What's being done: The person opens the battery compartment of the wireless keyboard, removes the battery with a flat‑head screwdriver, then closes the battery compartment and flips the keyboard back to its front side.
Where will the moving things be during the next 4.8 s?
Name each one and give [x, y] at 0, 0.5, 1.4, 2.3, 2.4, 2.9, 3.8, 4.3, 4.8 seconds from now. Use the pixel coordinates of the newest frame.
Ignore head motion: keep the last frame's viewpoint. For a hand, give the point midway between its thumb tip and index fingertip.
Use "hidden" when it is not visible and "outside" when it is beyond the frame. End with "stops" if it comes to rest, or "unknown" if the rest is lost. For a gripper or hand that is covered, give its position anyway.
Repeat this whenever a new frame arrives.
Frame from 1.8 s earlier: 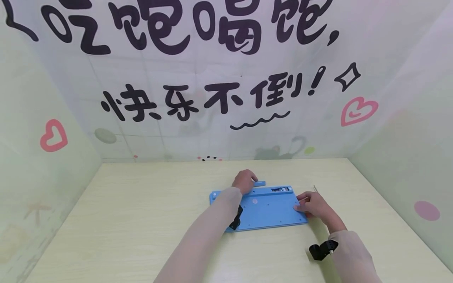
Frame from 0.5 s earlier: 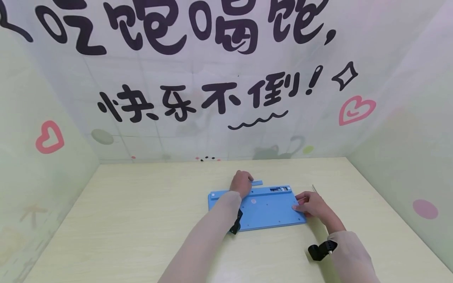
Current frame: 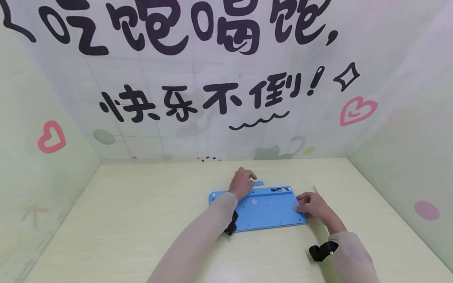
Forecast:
left hand: [256, 181] [256, 188] [254, 193] stops
right hand: [298, 206] [298, 206] [297, 207] [305, 191] [310, 189] [325, 193] [326, 209] [326, 211] [324, 207]

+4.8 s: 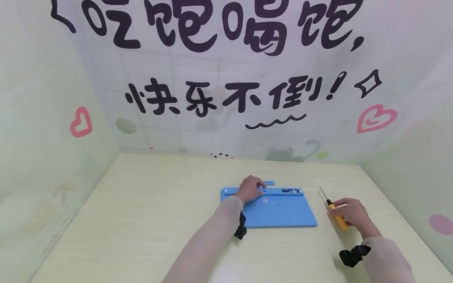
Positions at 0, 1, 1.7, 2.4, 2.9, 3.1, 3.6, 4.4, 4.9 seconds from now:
yellow-handled screwdriver: [334, 209] [323, 198] [321, 195] [319, 193] [317, 188] [315, 187] [312, 181] [304, 178] [300, 179]
right hand: [335, 211] [324, 201] [322, 198] [321, 197] [319, 191] [319, 189] [314, 183] [310, 176] [306, 174]

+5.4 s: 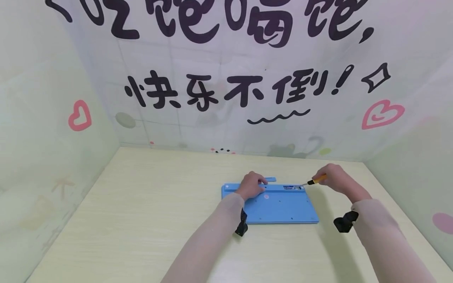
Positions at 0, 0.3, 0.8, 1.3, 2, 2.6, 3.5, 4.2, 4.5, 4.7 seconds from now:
yellow-handled screwdriver: [316, 180] [318, 183] [317, 178] [321, 184] [322, 195] [325, 196] [332, 199] [340, 204] stops
left hand: [268, 188] [267, 187] [268, 187] [268, 187] [268, 188] [271, 185] [289, 185] [293, 187] stops
right hand: [319, 183] [321, 186] [318, 181] [321, 185] [324, 199] [324, 202] [333, 209] stops

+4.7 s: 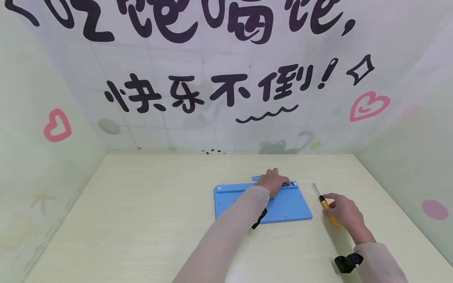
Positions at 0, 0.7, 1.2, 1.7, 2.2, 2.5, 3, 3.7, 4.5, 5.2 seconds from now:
yellow-handled screwdriver: [325, 204] [322, 189] stops
right hand: [327, 206] [325, 201] [301, 201] stops

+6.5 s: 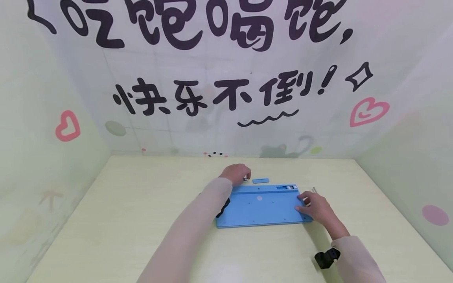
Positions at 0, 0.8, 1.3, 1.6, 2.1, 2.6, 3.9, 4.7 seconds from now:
left hand: [247, 179] [243, 182] [244, 181] [244, 182] [245, 180] [240, 179] [239, 190] [239, 189]

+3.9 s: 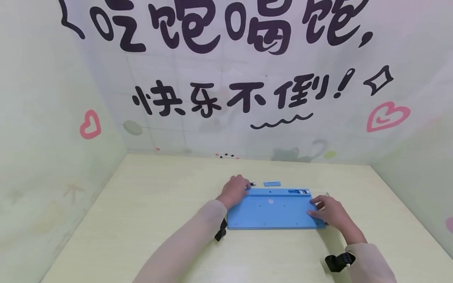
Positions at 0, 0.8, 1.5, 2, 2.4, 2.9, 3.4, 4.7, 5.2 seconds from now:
small blue battery cover: [272, 184] [272, 184] [272, 184] [270, 183] [270, 182] [271, 183] [270, 183] [288, 184] [297, 189]
right hand: [312, 210] [290, 184] [276, 181] [270, 184] [271, 184] [272, 184] [271, 182] [287, 183] [297, 188]

